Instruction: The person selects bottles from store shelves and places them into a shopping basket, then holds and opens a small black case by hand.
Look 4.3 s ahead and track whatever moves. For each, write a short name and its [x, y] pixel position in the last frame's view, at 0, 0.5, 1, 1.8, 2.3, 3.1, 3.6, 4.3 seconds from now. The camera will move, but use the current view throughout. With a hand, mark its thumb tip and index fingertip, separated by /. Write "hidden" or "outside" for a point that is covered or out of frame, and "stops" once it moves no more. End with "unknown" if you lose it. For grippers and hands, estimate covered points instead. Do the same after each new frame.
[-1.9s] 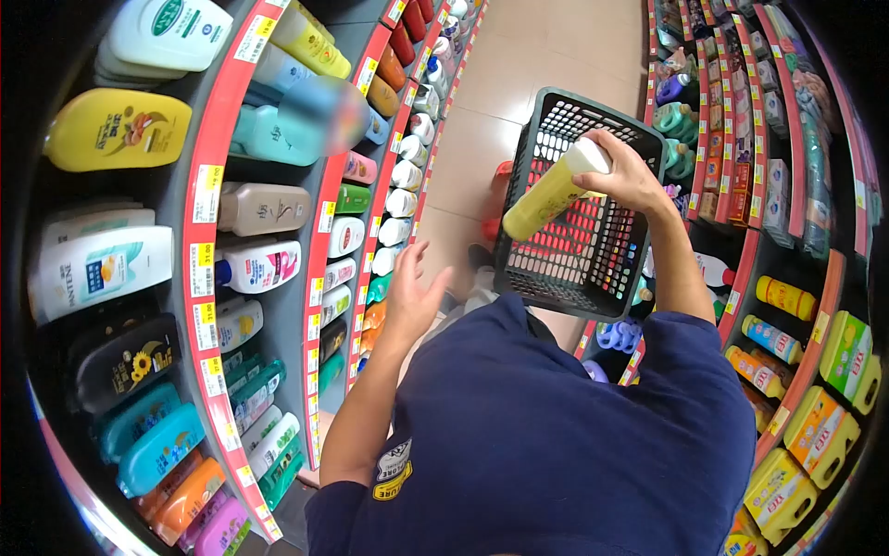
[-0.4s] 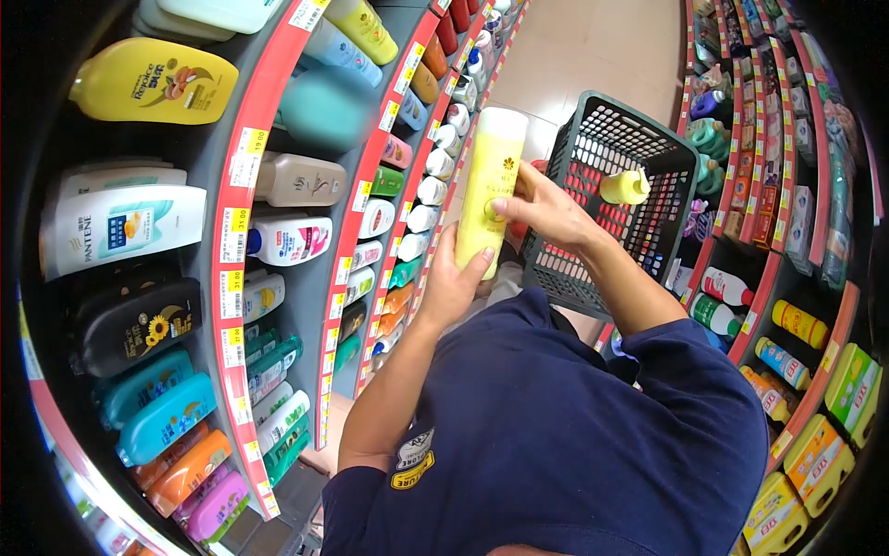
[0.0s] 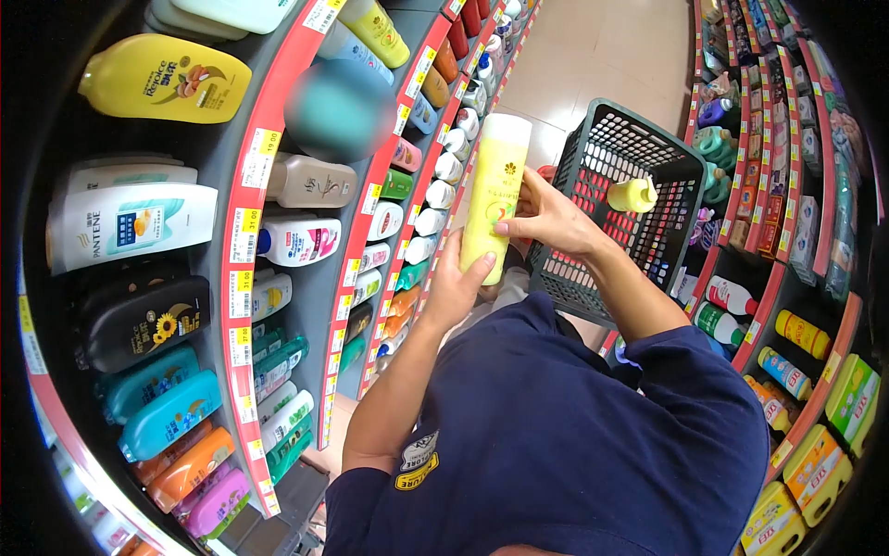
yellow bottle with white cap: [495, 197] [495, 181] outside outside outside [393, 5] stops
black shopping basket on red wheeled base: [618, 211] [618, 211] [618, 211] [618, 211] [618, 211] [618, 211] [612, 259] [587, 281]
left hand: [492, 254]/[481, 234] [494, 247]/[454, 209] [422, 286]/[389, 268] [402, 335]/[376, 325] [402, 328]/[377, 318] [415, 334]/[398, 324] [421, 351]/[407, 334] [430, 395]/[416, 383]
right hand: [499, 227]/[495, 174] [475, 202]/[483, 176] [429, 7]/outside [385, 12]/outside [396, 20]/outside [518, 127]/[521, 118] [535, 286]/[544, 265] [555, 308]/[563, 297]

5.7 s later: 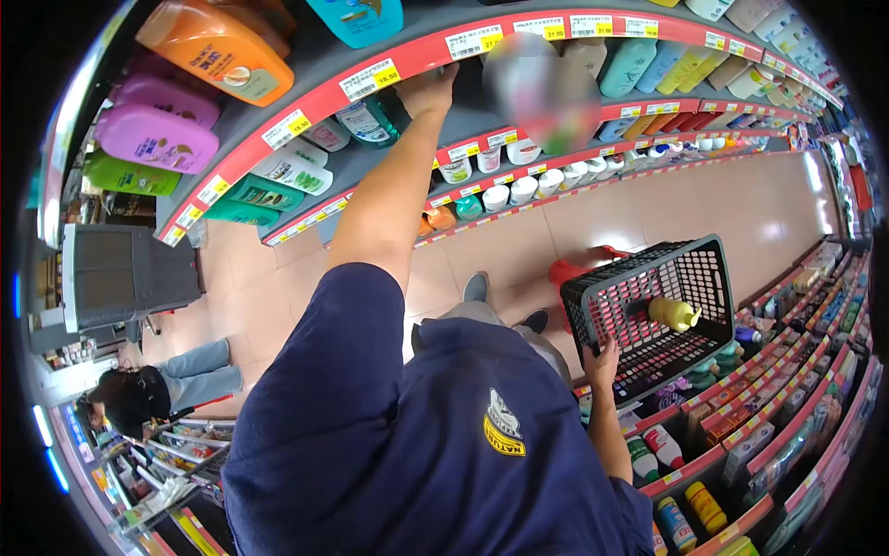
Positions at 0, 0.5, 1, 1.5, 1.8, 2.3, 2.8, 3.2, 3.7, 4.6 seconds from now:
left hand: [467, 65]/[406, 51] [443, 59]/[391, 73] [456, 78]/[403, 81] [466, 82]/[410, 87] [464, 94]/[404, 84] [386, 124]/[331, 132] [397, 123]/[360, 132] [338, 169]/[301, 185] [318, 164]/[295, 178] [464, 264]/[463, 262]

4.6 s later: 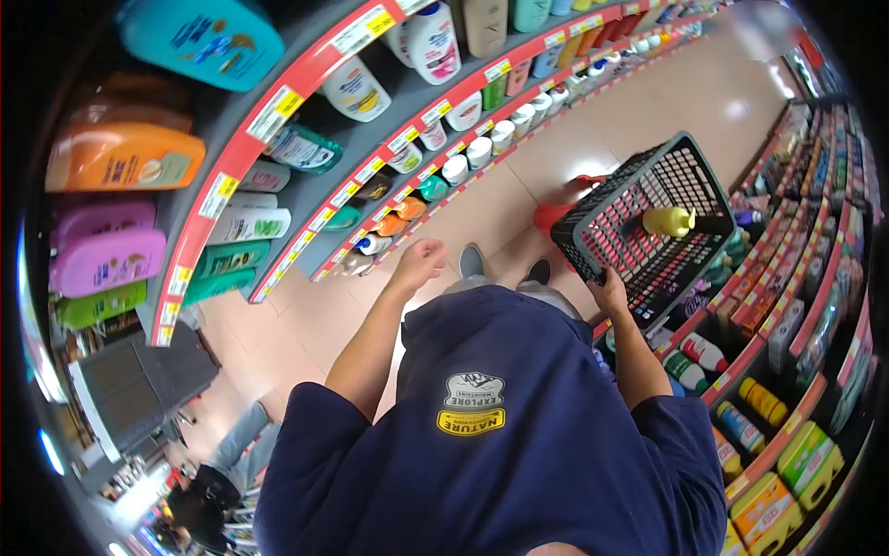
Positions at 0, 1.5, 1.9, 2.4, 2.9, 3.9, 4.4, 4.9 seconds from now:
left hand: [445, 248]/[444, 246] [578, 255]/[566, 248] [533, 258]/[524, 253] [525, 270]/[516, 265] [531, 284]/[520, 281] [521, 317]/[510, 313] stops
right hand: [590, 283]/[602, 271] [649, 317]/[652, 313] [649, 316]/[651, 313] [649, 315]/[649, 313] [652, 319]/[652, 318] stops

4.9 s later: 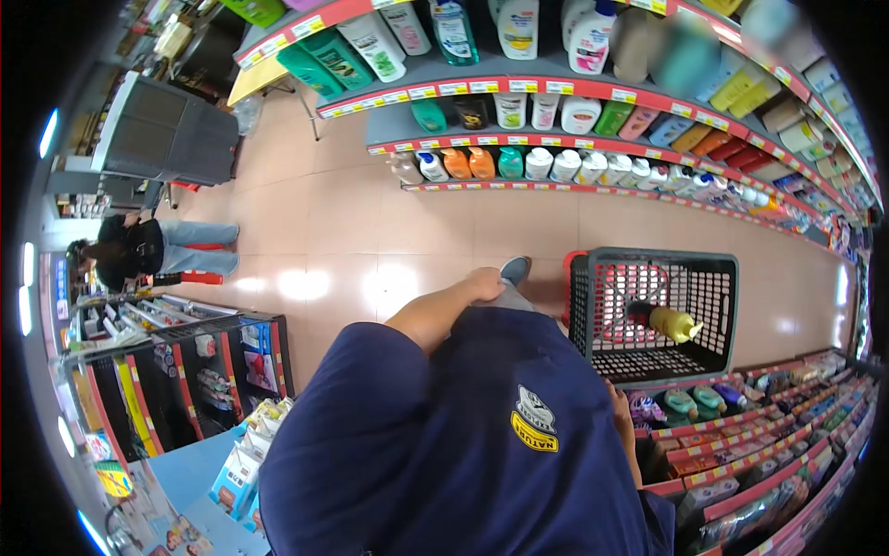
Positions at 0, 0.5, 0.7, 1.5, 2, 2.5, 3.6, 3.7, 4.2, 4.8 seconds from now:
left hand: [503, 288]/[498, 285] [499, 287]/[493, 285] [501, 281]/[496, 280] [477, 260]/[473, 263] [465, 252]/[463, 254] [461, 256]/[457, 257] [478, 265]/[473, 266] [477, 268]/[473, 269] [484, 272]/[480, 271] [488, 263]/[484, 263]
right hand: [602, 390]/[605, 388] [605, 387]/[604, 386] [602, 384]/[605, 390] [588, 392]/[592, 400] [587, 393]/[594, 400] [584, 374]/[597, 377] stops

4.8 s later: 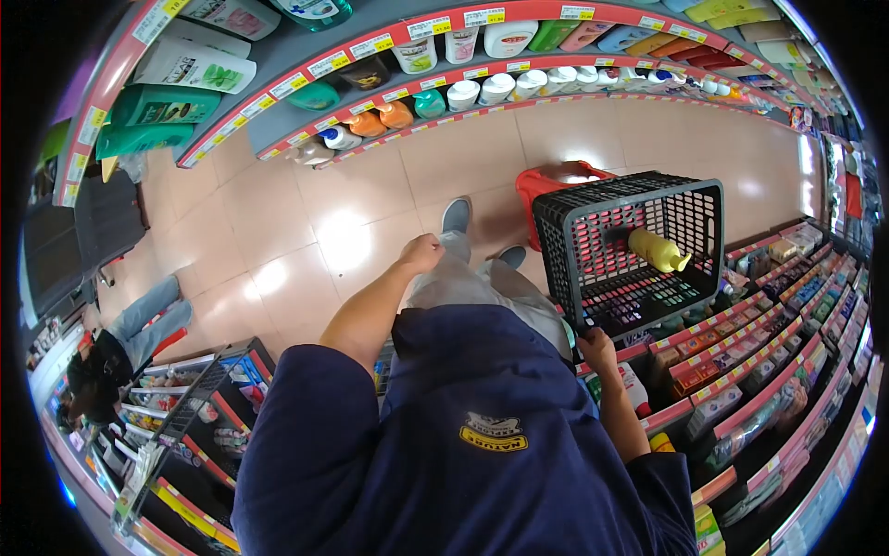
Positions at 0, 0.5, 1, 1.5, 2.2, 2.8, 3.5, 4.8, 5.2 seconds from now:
slim white bottle with pink label: [460, 44] [460, 44] [460, 44] [468, 45] [462, 55] [472, 113] [470, 122] [477, 41] [465, 38]
left hand: [443, 248]/[437, 246] [460, 226]/[445, 214] [485, 71]/[440, 57] [490, 12]/[456, 5] [487, 58]/[450, 46] [480, 107]/[458, 102] [482, 112]/[453, 107] [485, 21]/[463, 12] [472, 16]/[461, 6]
right hand: [579, 340]/[588, 338] [581, 341]/[589, 339] [583, 340]/[590, 336] [584, 340]/[592, 334] [585, 339]/[594, 335] [592, 342]/[599, 331] [597, 339]/[602, 330] [594, 331]/[596, 329] [594, 329]/[596, 327]

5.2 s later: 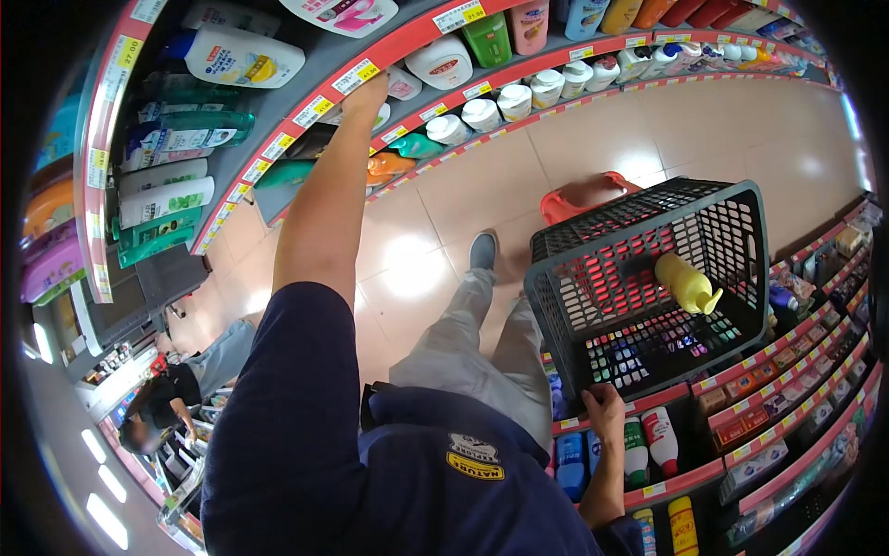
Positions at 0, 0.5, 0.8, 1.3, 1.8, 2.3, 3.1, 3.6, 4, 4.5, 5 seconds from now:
black shopping basket on red wheeled base: [649, 289] [648, 291] [653, 292] [655, 301] [656, 291] [682, 270] [691, 226] [687, 217] [681, 212] [690, 219] [694, 221]
left hand: [384, 62]/[372, 54] [393, 63]/[379, 52] [441, 152]/[418, 128] [414, 344]/[406, 340] [518, 282]/[502, 255] [555, 230]/[555, 210] [583, 233]/[544, 208] [599, 282]/[573, 270] [594, 273]/[563, 258] [589, 279]/[561, 272] [595, 284]/[571, 277]
right hand: [586, 393]/[592, 389] [587, 393]/[592, 390] [587, 394]/[593, 388] [587, 396]/[591, 389] [605, 398]/[604, 405] [616, 367]/[621, 370] [714, 337]/[710, 335] [722, 243]/[733, 228] [720, 233]/[725, 224] [740, 261]/[741, 237] [751, 263]/[751, 248]

